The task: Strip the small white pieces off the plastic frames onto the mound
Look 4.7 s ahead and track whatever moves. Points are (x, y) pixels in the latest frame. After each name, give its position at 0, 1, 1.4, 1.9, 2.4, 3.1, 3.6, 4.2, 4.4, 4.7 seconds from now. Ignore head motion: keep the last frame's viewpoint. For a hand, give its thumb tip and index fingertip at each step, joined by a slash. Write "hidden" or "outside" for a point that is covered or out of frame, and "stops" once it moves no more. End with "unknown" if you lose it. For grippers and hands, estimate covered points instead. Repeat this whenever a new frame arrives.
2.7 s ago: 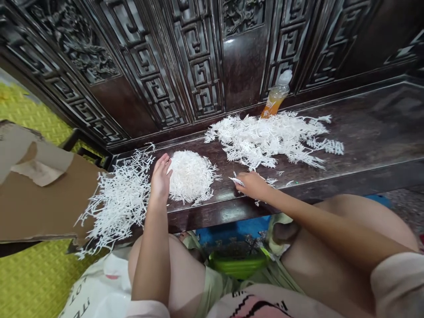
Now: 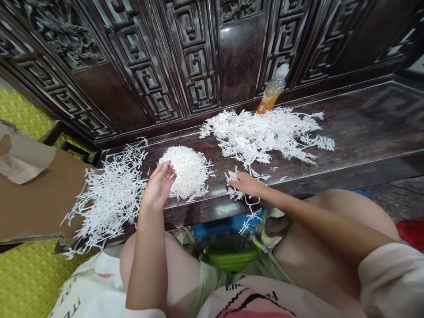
white branching plastic frame with small pieces: (237, 188) (237, 190) (236, 190) (234, 186) (234, 190) (237, 194) (242, 196) (236, 195) stops
left hand: (168, 163)/(170, 162) (172, 167)/(172, 170) (169, 163)/(170, 164) (183, 165)/(184, 162) (226, 185)/(224, 189) (230, 187)/(230, 192) (234, 191)/(234, 196) (228, 188)/(225, 187) (228, 190)/(226, 190) (229, 191)/(227, 192)
right hand: (229, 182)/(234, 186) (229, 183)/(233, 188) (227, 180)/(229, 185) (227, 177)/(226, 181) (225, 182)/(226, 186) (229, 193)/(229, 193) (235, 197)/(232, 194) (227, 193)/(225, 194) (229, 193)/(231, 197) (230, 195)/(232, 197)

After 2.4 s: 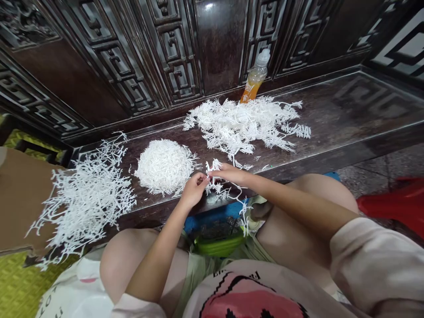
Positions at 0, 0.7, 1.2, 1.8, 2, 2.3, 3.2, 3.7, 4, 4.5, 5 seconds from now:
white branching plastic frame with small pieces: (217, 182) (220, 185) (224, 187) (219, 187) (220, 188) (220, 189) (217, 187) (221, 184) stops
left hand: (210, 178)/(208, 182) (213, 179)/(214, 184) (216, 183)/(216, 189) (211, 180)/(208, 180) (211, 182)/(209, 183) (213, 184)/(211, 185) (202, 181)/(207, 179) (212, 179)/(213, 183) (211, 179)/(210, 182) (205, 178)/(206, 182) (203, 181)/(207, 181)
right hand: (208, 174)/(210, 178) (213, 186)/(213, 186) (218, 189)/(215, 186) (210, 185)/(209, 186) (212, 185)/(215, 189) (214, 187)/(216, 189) (213, 185)/(213, 189) (214, 180)/(214, 185) (213, 180)/(214, 183) (216, 174)/(221, 175) (216, 181)/(215, 185)

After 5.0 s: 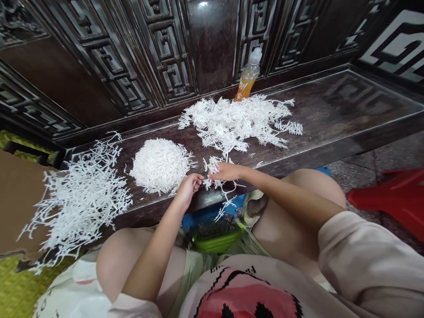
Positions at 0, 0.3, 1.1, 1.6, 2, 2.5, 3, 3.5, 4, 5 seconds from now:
left hand: (199, 178)/(203, 178) (209, 179)/(210, 182) (208, 181)/(204, 185) (209, 176)/(207, 178) (208, 177)/(206, 180) (204, 176)/(203, 178) (206, 179)/(206, 182) (197, 174)/(198, 176) (212, 180)/(210, 180) (206, 173)/(208, 179)
right hand: (211, 178)/(211, 182) (211, 176)/(211, 179) (210, 179)/(211, 181) (210, 174)/(211, 177) (208, 175)/(210, 178) (206, 174)/(205, 174) (214, 167)/(215, 167) (211, 171)/(211, 173) (213, 172)/(213, 175) (209, 170)/(211, 171)

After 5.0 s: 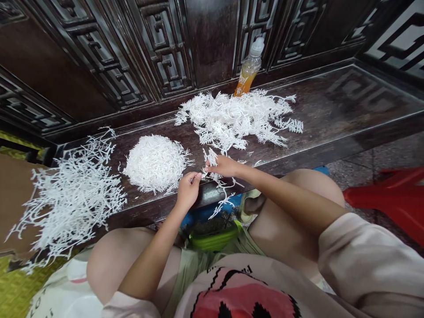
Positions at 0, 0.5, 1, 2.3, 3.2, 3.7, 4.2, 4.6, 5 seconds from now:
left hand: (201, 173)/(204, 179) (193, 169)/(203, 175) (202, 173)/(201, 175) unknown

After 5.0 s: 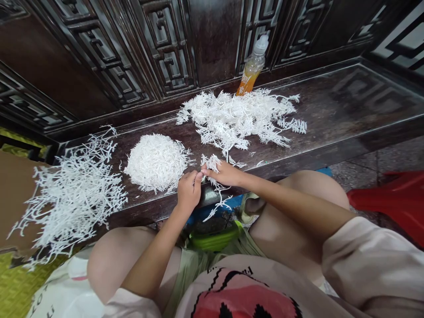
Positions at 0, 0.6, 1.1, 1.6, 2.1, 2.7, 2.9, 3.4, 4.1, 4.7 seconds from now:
white branching plastic frame with small pieces: (214, 179) (226, 170) (216, 176) (214, 178) (209, 182) (212, 177) (213, 176) (210, 176) (209, 186) (216, 193)
left hand: (200, 175)/(199, 184) (177, 168)/(180, 179) (136, 156)/(143, 154) (156, 161)/(162, 159) (205, 176)/(205, 175) (211, 183)/(204, 181) (206, 176)/(203, 181) (199, 170)/(199, 180) (192, 171)/(194, 180) (199, 170)/(203, 177)
right hand: (202, 170)/(203, 174) (215, 152)/(217, 156) (208, 167)/(211, 171) (206, 172)/(208, 174) (204, 180)/(204, 178) (203, 171)/(207, 175) (203, 168)/(205, 170) (207, 160)/(204, 155) (199, 176)/(201, 184) (202, 167)/(212, 188)

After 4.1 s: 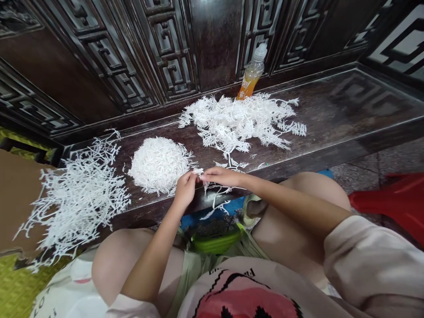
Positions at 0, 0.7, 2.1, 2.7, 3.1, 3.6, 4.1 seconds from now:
white branching plastic frame with small pieces: (212, 187) (219, 194) (212, 194) (211, 195) (210, 191) (208, 194) (206, 194)
left hand: (195, 173)/(197, 182) (202, 172)/(206, 179) (196, 171)/(203, 185) (198, 170)/(202, 179) (195, 165)/(199, 172) (189, 163)/(195, 170) (184, 162)/(188, 172)
right hand: (202, 178)/(204, 185) (205, 168)/(215, 189) (202, 179)/(205, 187) (201, 176)/(210, 185) (202, 171)/(210, 183) (200, 173)/(208, 184) (200, 174)/(210, 184)

